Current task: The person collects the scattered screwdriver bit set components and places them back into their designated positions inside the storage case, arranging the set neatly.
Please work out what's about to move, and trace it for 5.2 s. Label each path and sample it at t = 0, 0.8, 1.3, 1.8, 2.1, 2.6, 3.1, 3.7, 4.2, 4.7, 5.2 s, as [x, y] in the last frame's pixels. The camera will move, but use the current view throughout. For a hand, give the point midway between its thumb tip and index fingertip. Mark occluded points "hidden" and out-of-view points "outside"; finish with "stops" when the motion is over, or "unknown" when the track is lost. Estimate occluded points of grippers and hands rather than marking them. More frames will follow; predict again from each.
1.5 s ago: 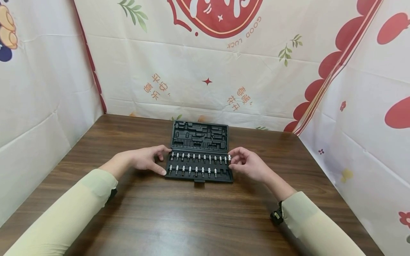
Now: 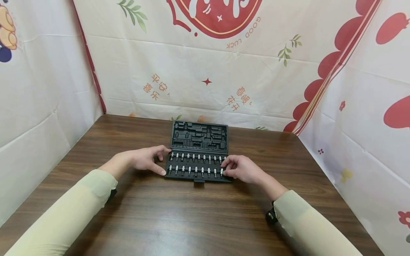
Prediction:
right hand: [229, 171] [228, 171] [228, 171] [228, 173] [228, 172] [228, 172] [229, 171] [242, 163] [258, 161] [254, 163] [252, 162]

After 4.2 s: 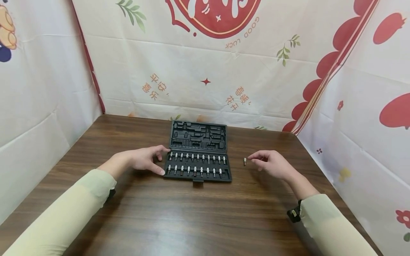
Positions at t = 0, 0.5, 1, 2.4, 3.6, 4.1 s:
silver screwdriver bit socket: [245, 161] [245, 162] [245, 160] [248, 156] [233, 164] [229, 170]
right hand: [257, 160] [253, 163] [251, 161] [253, 158] [239, 163] [236, 170]

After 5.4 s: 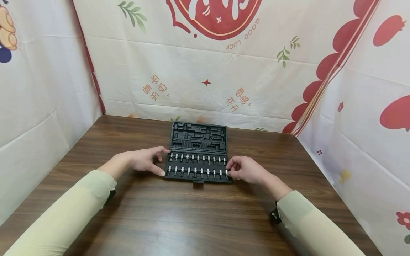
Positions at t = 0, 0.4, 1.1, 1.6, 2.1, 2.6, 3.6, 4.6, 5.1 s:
right hand: [234, 172] [234, 174] [234, 175] [234, 175] [234, 174] [233, 173] [241, 163] [238, 122] [242, 119]

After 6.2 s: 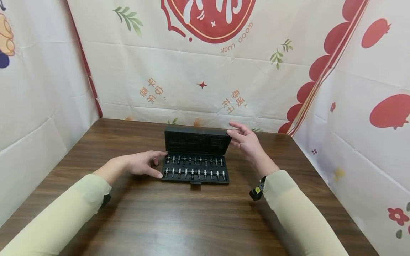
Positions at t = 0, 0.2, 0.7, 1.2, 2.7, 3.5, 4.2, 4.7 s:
black plastic bit storage case: [196, 156] [196, 156] [196, 157] [196, 158] [196, 163] stops
left hand: [172, 164] [172, 164] [164, 143] [174, 130] [176, 145] [176, 149] [176, 153] [178, 155]
right hand: [235, 126] [235, 128] [236, 129] [236, 132] [235, 144] [234, 148] [234, 152] [233, 154]

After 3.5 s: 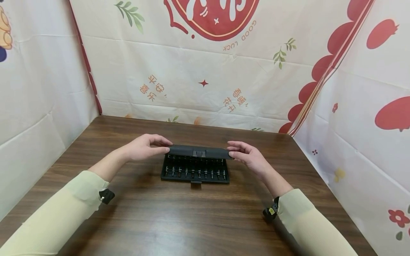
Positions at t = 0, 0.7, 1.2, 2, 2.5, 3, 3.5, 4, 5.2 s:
left hand: [177, 147] [176, 151] [179, 154] [180, 155] [180, 155] [180, 157] stops
right hand: [235, 147] [235, 152] [234, 154] [230, 158] [229, 160] [228, 162] [228, 163] [227, 164] [203, 171]

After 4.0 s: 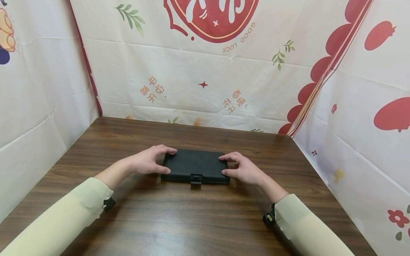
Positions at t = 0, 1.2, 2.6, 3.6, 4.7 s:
right hand: [227, 165] [203, 172] stops

